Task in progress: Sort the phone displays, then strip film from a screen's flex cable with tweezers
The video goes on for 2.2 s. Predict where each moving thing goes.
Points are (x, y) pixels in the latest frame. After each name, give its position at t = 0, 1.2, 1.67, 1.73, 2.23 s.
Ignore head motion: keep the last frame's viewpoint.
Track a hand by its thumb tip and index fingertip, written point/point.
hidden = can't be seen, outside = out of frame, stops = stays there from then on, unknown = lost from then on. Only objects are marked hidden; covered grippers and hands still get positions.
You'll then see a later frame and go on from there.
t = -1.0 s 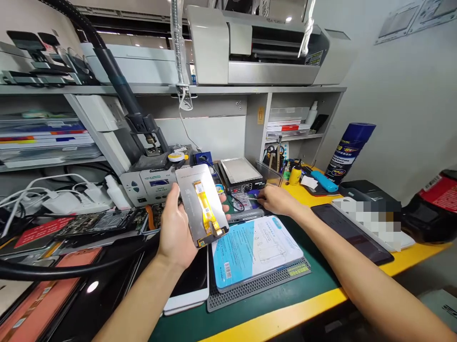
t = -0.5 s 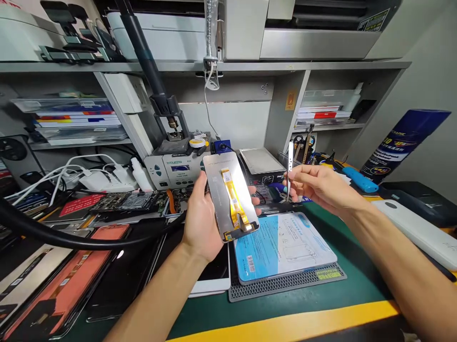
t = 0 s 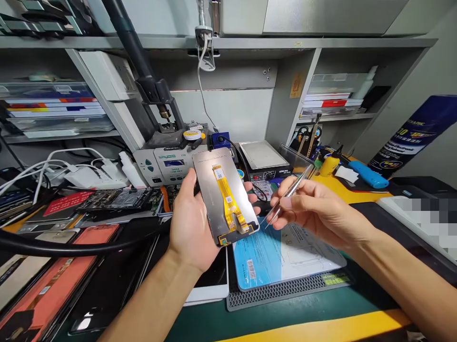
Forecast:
metal tweezers: (290, 195) (286, 200) (288, 208) (290, 207) (297, 267)
right hand: (281, 202)/(283, 196) (273, 212)/(277, 210) (275, 222)/(278, 215) (275, 225)/(278, 218) (278, 265)/(271, 270)

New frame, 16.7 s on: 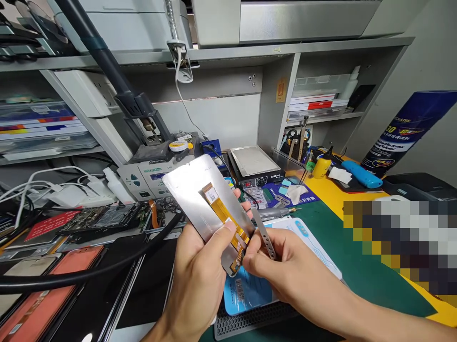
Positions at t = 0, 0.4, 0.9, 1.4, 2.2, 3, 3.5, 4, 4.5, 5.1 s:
phone display with orange flex cable: (211, 211) (201, 207) (195, 205) (188, 203) (193, 203) (195, 205) (193, 202) (192, 202) stops
left hand: (233, 214)/(232, 199) (227, 212)/(223, 192) (220, 209)/(215, 188) (220, 210)/(212, 182) (231, 221)/(238, 200) (223, 210)/(220, 187) (223, 211)/(223, 187) (224, 210)/(219, 185) (222, 208)/(217, 182) (219, 207)/(210, 177)
right hand: (244, 255)/(265, 268) (239, 248)/(254, 267) (241, 249)/(250, 269) (238, 248)/(251, 268) (238, 244)/(258, 266) (242, 245)/(247, 264) (244, 248)/(254, 270) (242, 244)/(252, 265) stops

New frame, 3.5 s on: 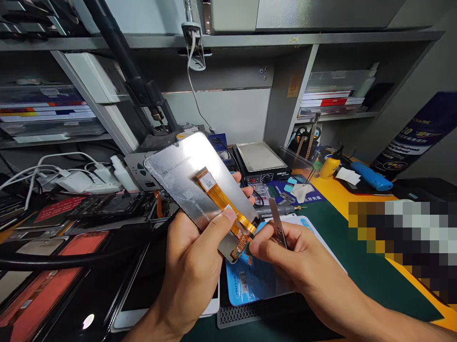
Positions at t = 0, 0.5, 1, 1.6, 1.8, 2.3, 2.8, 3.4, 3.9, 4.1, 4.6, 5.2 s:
phone display with orange flex cable: (204, 192) (203, 191) (202, 191) (200, 192) (201, 191) (211, 198) (216, 204) (209, 201) (206, 203) (209, 206) (211, 208) (182, 190)
metal tweezers: (280, 234) (280, 233) (280, 233) (281, 233) (281, 234) (282, 236) (281, 241) (308, 228) (296, 213) (294, 211) (285, 219) (293, 235)
left hand: (235, 202)/(234, 179) (236, 201)/(230, 176) (234, 200)/(229, 173) (231, 199)/(221, 168) (231, 196)/(222, 167) (231, 197)/(228, 176) (228, 199)/(221, 174) (220, 200)/(221, 173) (214, 202)/(230, 180) (214, 202)/(230, 181) (213, 202)/(227, 181) (213, 202)/(216, 176)
right hand: (252, 241)/(262, 263) (251, 237)/(259, 258) (252, 238)/(259, 258) (251, 239)/(257, 258) (251, 240)/(259, 258) (252, 243)/(262, 261) (248, 246)/(269, 274) (298, 192)/(289, 237) (292, 199)/(281, 216) (284, 206)/(280, 216) (279, 206)/(272, 222) (279, 203)/(285, 241)

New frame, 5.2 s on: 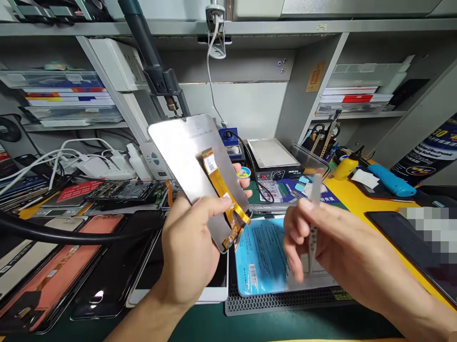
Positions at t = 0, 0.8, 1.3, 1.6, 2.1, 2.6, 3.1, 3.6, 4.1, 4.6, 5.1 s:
phone display with orange flex cable: (201, 178) (217, 172) (207, 175) (206, 177) (204, 178) (208, 180) (215, 184) (229, 191) (238, 203) (243, 209) (230, 201)
metal tweezers: (313, 231) (284, 238) (284, 236) (285, 237) (285, 235) (287, 234) (289, 234) (294, 235) (294, 240) (298, 244) (300, 225)
thin strip of film: hidden (255, 258) (256, 257) (257, 256) (258, 255) (260, 255) (264, 257) (263, 257) (272, 276) (276, 281) hidden
left hand: (231, 192)/(235, 166) (254, 201)/(264, 190) (248, 195)/(251, 177) (247, 193)/(250, 177) (248, 195)/(243, 171) (244, 193)/(241, 170) (246, 191)/(246, 167) (248, 197)/(255, 178) (251, 206)/(265, 192) (255, 213)/(272, 199) (242, 202)/(253, 185)
right hand: (299, 198)/(304, 236) (253, 241)/(279, 258) (254, 241)/(275, 258) (256, 242)/(277, 258) (257, 242)/(275, 259) (258, 242)/(274, 260) (259, 240)/(277, 258) (261, 251)/(287, 270) (269, 268)/(287, 283) (277, 275)/(294, 290) (273, 233)/(285, 250)

